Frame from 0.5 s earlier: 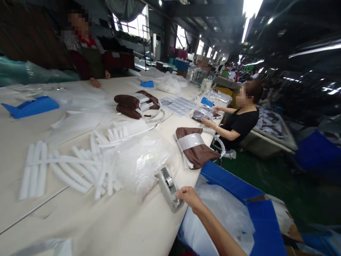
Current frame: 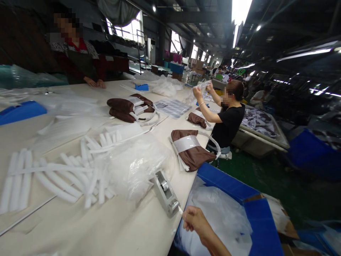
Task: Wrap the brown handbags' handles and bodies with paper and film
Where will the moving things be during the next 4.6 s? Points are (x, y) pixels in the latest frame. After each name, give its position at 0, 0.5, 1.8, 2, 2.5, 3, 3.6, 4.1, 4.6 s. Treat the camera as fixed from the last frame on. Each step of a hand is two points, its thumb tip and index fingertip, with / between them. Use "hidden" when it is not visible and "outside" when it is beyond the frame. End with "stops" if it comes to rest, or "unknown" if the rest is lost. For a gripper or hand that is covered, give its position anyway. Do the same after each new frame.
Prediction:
small white wrapping sheet: hidden hidden outside outside outside outside (65, 247) hidden hidden
piece of clear tape: (181, 210) (178, 234) outside outside outside hidden hidden hidden hidden
right hand: (182, 213)/(185, 218) (178, 230)/(185, 235) outside outside outside outside (60, 254)/(75, 255) outside outside

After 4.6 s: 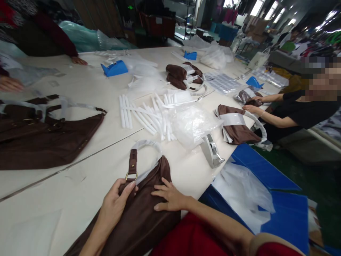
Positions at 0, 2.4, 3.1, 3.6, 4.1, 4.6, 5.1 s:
brown handbag: (140, 217) (135, 229) (141, 228) (141, 229) (140, 227) (132, 223) (138, 201)
brown handbag with front zipper: (56, 142) (56, 142) (56, 142) (56, 142) (56, 142) (56, 142) (20, 136)
small white wrapping sheet: hidden (162, 195) (140, 184) (134, 187) (124, 184) (117, 191) (118, 192)
left hand: (137, 184)/(134, 189) (114, 201)/(121, 199) (118, 199)/(121, 193) (122, 196)/(123, 192) unknown
right hand: (155, 209)/(152, 194) (162, 194)/(161, 185) (132, 184)/(135, 179) (128, 187)/(129, 183) (122, 183)/(124, 181) (115, 194)/(119, 187) unknown

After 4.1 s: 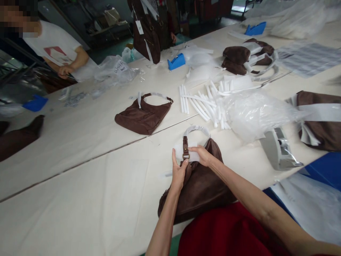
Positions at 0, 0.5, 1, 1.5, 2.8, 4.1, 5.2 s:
brown handbag: (198, 186) (194, 180) (198, 167) (201, 156) (203, 166) (189, 187) (194, 183)
brown handbag with front zipper: (143, 117) (143, 117) (132, 107) (103, 75) (151, 117) stops
small white wrapping sheet: (186, 151) (183, 155) (183, 156) (183, 156) (176, 148) (181, 146) (177, 145)
right hand: (186, 150)/(186, 149) (183, 156)/(183, 152) unknown

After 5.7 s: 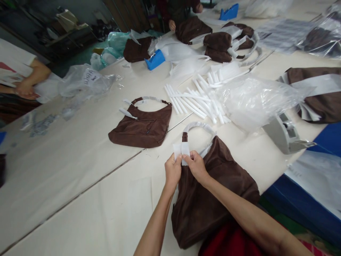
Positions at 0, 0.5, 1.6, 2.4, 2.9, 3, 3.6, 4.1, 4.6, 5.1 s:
brown handbag: (212, 196) (214, 195) (214, 196) (226, 187) (224, 179) (224, 179) (223, 179) (229, 185) (223, 187) (223, 186)
small white wrapping sheet: (181, 152) (181, 156) (190, 159) (205, 158) (204, 158) (203, 158) (202, 157) (207, 159) (205, 161) (203, 164)
piece of clear tape: hidden hidden hidden hidden hidden hidden (309, 153) (250, 152) (208, 161) (208, 163)
left hand: (183, 156)/(183, 156) (184, 157)/(186, 155) (190, 152)/(191, 159) (209, 158)/(204, 161) (209, 158)/(204, 161) (209, 158)/(204, 161) (207, 158)/(202, 160) (211, 158)/(207, 163) (206, 161)/(206, 165) (206, 162)/(207, 164)
right hand: (184, 156)/(188, 160) (184, 157)/(186, 160) (192, 156)/(194, 161) (210, 145)/(208, 150) (301, 133)/(299, 137) (296, 133)/(297, 138) (312, 146)/(312, 150) (270, 154)/(271, 159) (209, 160)/(214, 164) (209, 163)/(210, 166)

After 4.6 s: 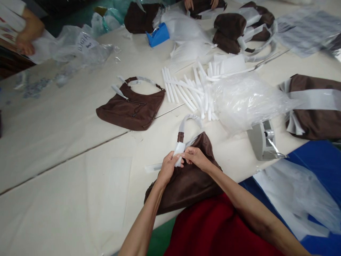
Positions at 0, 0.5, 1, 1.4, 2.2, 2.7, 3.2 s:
brown handbag: (188, 179) (188, 180) (189, 180) (188, 179) (181, 169) (180, 172) (179, 176)
small white wrapping sheet: (179, 154) (176, 156) (176, 157) (174, 152) (147, 138) (146, 137) (146, 134)
left hand: (180, 154)/(180, 157) (178, 155)/(180, 157) (177, 155)/(181, 152) (177, 153)/(178, 148) (152, 169)/(151, 164) (160, 143)/(162, 137) (173, 114)/(177, 113)
right hand: (181, 154)/(187, 158) (181, 157)/(183, 159) (175, 155)/(175, 156) (171, 141)/(176, 146) (196, 134)/(195, 131) (203, 145)/(208, 139) (203, 145)/(207, 142)

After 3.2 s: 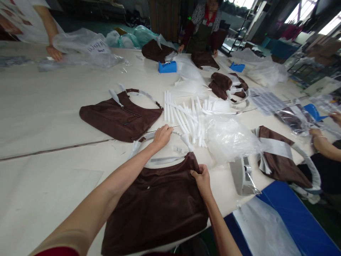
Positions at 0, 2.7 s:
brown handbag: (157, 206) (192, 185)

